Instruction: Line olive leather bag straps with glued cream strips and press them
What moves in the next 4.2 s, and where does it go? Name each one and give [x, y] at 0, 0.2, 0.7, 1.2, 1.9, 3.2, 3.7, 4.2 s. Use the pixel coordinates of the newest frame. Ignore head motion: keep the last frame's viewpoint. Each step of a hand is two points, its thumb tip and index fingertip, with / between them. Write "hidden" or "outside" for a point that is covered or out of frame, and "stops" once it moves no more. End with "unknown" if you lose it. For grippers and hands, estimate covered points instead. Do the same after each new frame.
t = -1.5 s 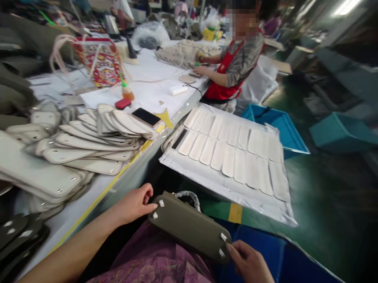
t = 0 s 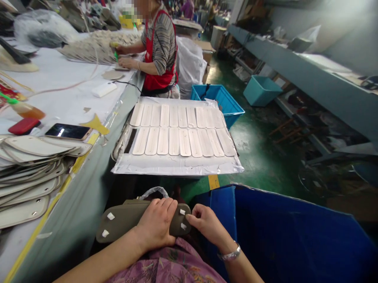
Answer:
olive leather bag body: [142, 206] [146, 236] [130, 221] [123, 226] [138, 231] [143, 248] [146, 249] [149, 242]
olive base panel with studs: [144, 221] [145, 221] [142, 216] [137, 218] [138, 220] [143, 230] [145, 232] [144, 222]
left hand: [174, 233]/[178, 207] [155, 239]/[157, 195] [102, 218]/[94, 222] [98, 222]/[91, 221] [116, 244]/[125, 203] [133, 237]/[134, 189] [134, 218]/[130, 186] [169, 242]/[175, 199]
right hand: [188, 214]/[193, 219] [188, 212]/[193, 206] [125, 241]/[119, 204] [123, 238]/[114, 205] [148, 232]/[143, 202] [156, 217]/[161, 186] [197, 183]/[187, 177] [188, 211]/[175, 217]

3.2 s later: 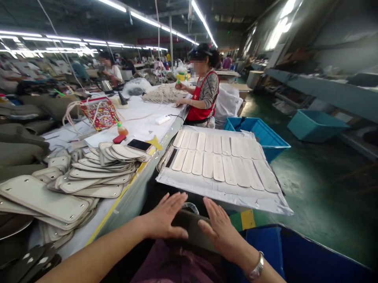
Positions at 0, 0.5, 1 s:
left hand: [183, 230]/[183, 193] [181, 217]/[180, 191] [206, 253]/[215, 213]
right hand: [200, 221]/[204, 198] [236, 204]/[224, 198] [223, 234]/[209, 235]

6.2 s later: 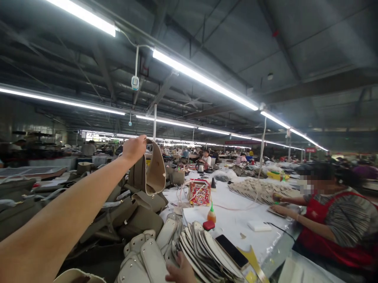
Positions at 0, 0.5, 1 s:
olive leather bag body: [148, 167] outside hidden
left hand: [144, 141]/[145, 139] [211, 212]/[213, 206] outside
right hand: [163, 265]/[170, 256] outside unknown

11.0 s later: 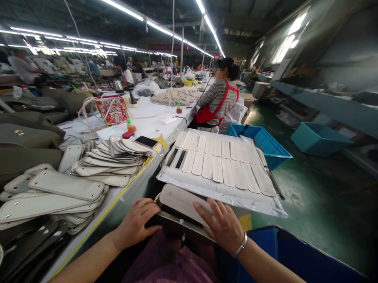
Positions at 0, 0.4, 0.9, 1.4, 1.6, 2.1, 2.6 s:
cream lining strip: [188, 204] [185, 211] [180, 210] [185, 217] [187, 218] stops
left hand: [159, 223]/[160, 210] [155, 218]/[158, 218] [157, 215]/[156, 216] [162, 223]/[167, 217] [173, 235]/[191, 219] [170, 233]/[200, 223] [178, 239]/[198, 225]
right hand: [204, 220]/[194, 204] [203, 223]/[191, 209] [199, 223]/[186, 210] [195, 240]/[183, 212] [195, 242]/[188, 209] [231, 218]/[225, 202] [226, 238]/[218, 223]

